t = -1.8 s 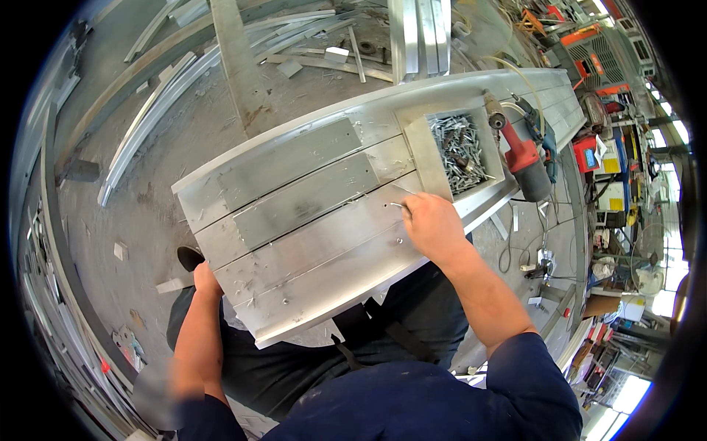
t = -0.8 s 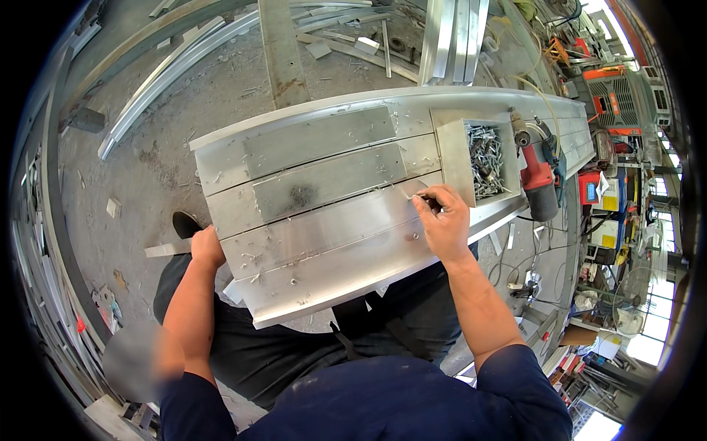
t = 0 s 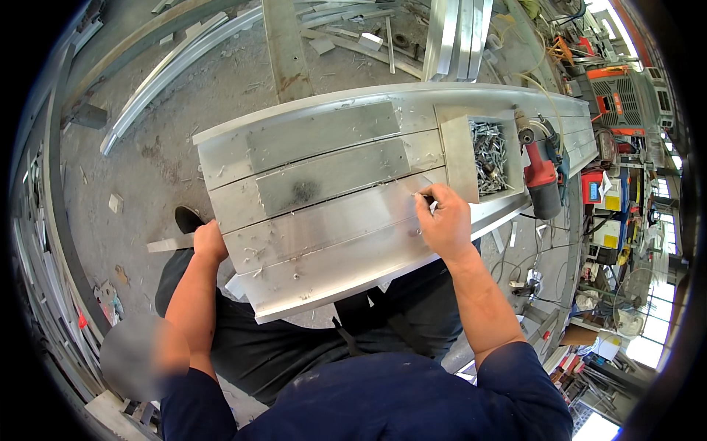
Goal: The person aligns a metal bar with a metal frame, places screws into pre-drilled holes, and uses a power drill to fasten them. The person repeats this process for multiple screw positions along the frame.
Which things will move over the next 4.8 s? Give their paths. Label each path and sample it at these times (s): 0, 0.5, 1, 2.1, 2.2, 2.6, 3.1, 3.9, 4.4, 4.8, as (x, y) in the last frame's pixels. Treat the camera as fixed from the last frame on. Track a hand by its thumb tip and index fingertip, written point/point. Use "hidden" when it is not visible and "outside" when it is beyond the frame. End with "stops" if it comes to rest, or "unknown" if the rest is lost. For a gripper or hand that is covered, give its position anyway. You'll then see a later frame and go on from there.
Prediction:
red pneumatic rivet gun: (540, 172) (540, 172) (540, 172) (529, 151) (532, 153) (584, 211) (529, 250) (522, 318) (505, 237) (496, 224)
right hand: (419, 198)/(421, 197) (420, 197)/(425, 198) (423, 196)/(429, 196) (524, 151)/(529, 137) (527, 150)/(530, 134) (562, 224)/(560, 189) (508, 259)/(512, 233) (507, 322)/(508, 308) (481, 247)/(479, 220) (476, 238)/(472, 214)

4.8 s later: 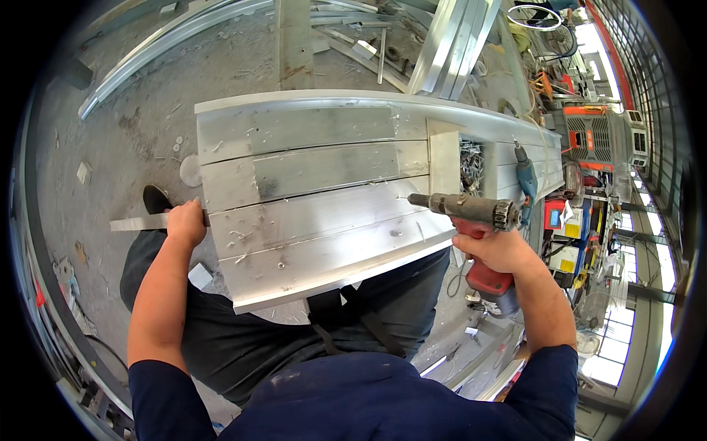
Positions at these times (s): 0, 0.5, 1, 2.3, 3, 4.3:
red pneumatic rivet gun: (476, 229) (461, 221) (459, 225) (488, 261) (386, 251) (391, 226)
long narrow metal bar: (143, 223) (142, 223) (145, 221) (143, 224) (141, 223) (159, 220)
right hand: (456, 242)/(452, 221) (444, 236)/(440, 219) (442, 239)/(438, 216) (469, 277)/(466, 240) (397, 265)/(408, 234) (296, 226)/(290, 220)

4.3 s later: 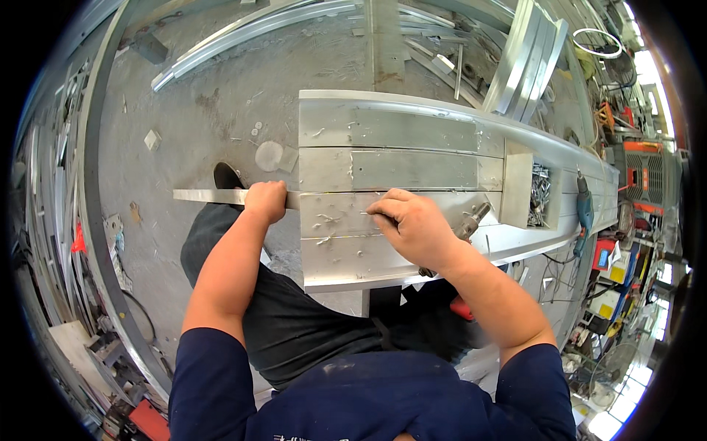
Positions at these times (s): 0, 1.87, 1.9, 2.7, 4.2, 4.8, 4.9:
red pneumatic rivet gun: (464, 234) (464, 234) (464, 234) (464, 234) (464, 234) (460, 255) (471, 259)
right hand: (378, 219)/(374, 213) (369, 214)/(365, 208) (369, 214)/(365, 208) (409, 217)/(412, 217) (372, 220)/(376, 206) (456, 275)/(475, 242) (463, 278)/(477, 247)

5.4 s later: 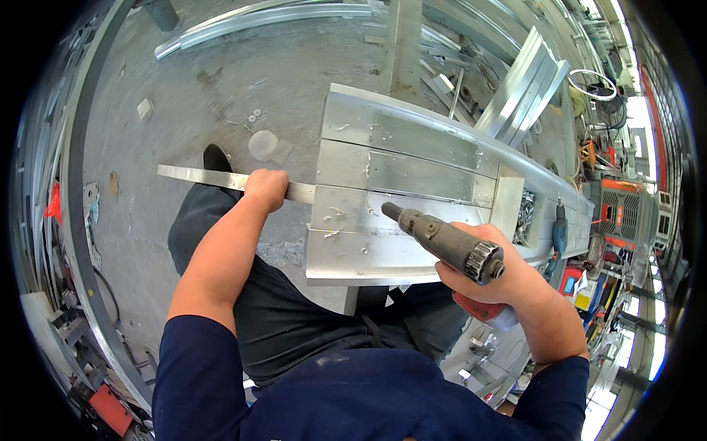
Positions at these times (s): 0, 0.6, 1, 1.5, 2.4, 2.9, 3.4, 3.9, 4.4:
red pneumatic rivet gun: (458, 256) (437, 250) (434, 236) (429, 242) (487, 270) (510, 285) (513, 281) (543, 288) (536, 258)
long narrow metal bar: (230, 180) (232, 182) (230, 181) (230, 181) (228, 181) (214, 186) (234, 191) stops
left hand: (273, 191)/(275, 192) (274, 192)/(277, 189) (273, 190)/(276, 190) (272, 190)/(275, 188) (272, 188)/(273, 184) (259, 190)/(259, 169) (218, 378)/(209, 343) (155, 307)/(142, 338) (212, 296)/(199, 317)
right hand: (442, 269)/(451, 260) (425, 269)/(431, 254) (421, 253)/(429, 243) (419, 256)/(423, 243) (470, 280)/(474, 266) (496, 289)/(499, 266) (501, 277)/(509, 257) (533, 283)/(537, 267) (547, 232)/(548, 228)

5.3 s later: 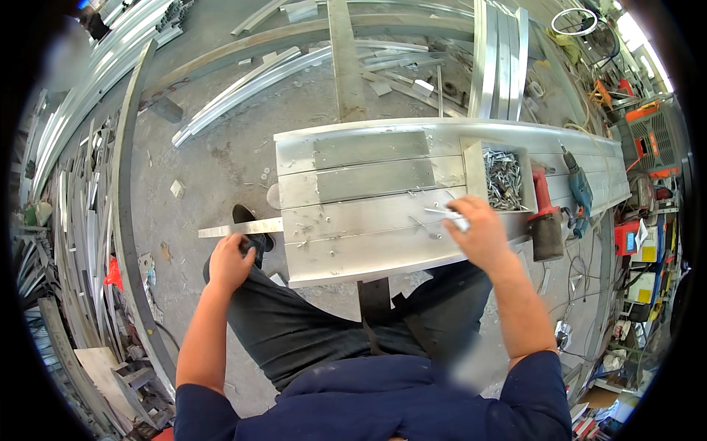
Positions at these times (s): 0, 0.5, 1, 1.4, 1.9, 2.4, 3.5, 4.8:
long narrow metal bar: (240, 228) (231, 226) (198, 214) stops
thin rectangular metal plate: (376, 181) (366, 184) (355, 186) (287, 214) (190, 239) (248, 208) (266, 203) (277, 178)
left hand: (252, 252)/(246, 245) (274, 229)/(273, 214) (280, 186)/(305, 190) (261, 215)/(273, 212) (146, 246)/(154, 244) (215, 201)/(224, 202) (247, 189)/(265, 191) (263, 181)/(313, 177)
right hand: (450, 220)/(453, 205) (388, 192)/(389, 166) (400, 184)/(398, 181) (332, 210)/(330, 204) (401, 223)/(404, 198) (414, 240)/(424, 219) (412, 242)/(419, 223) (416, 246)/(420, 231)

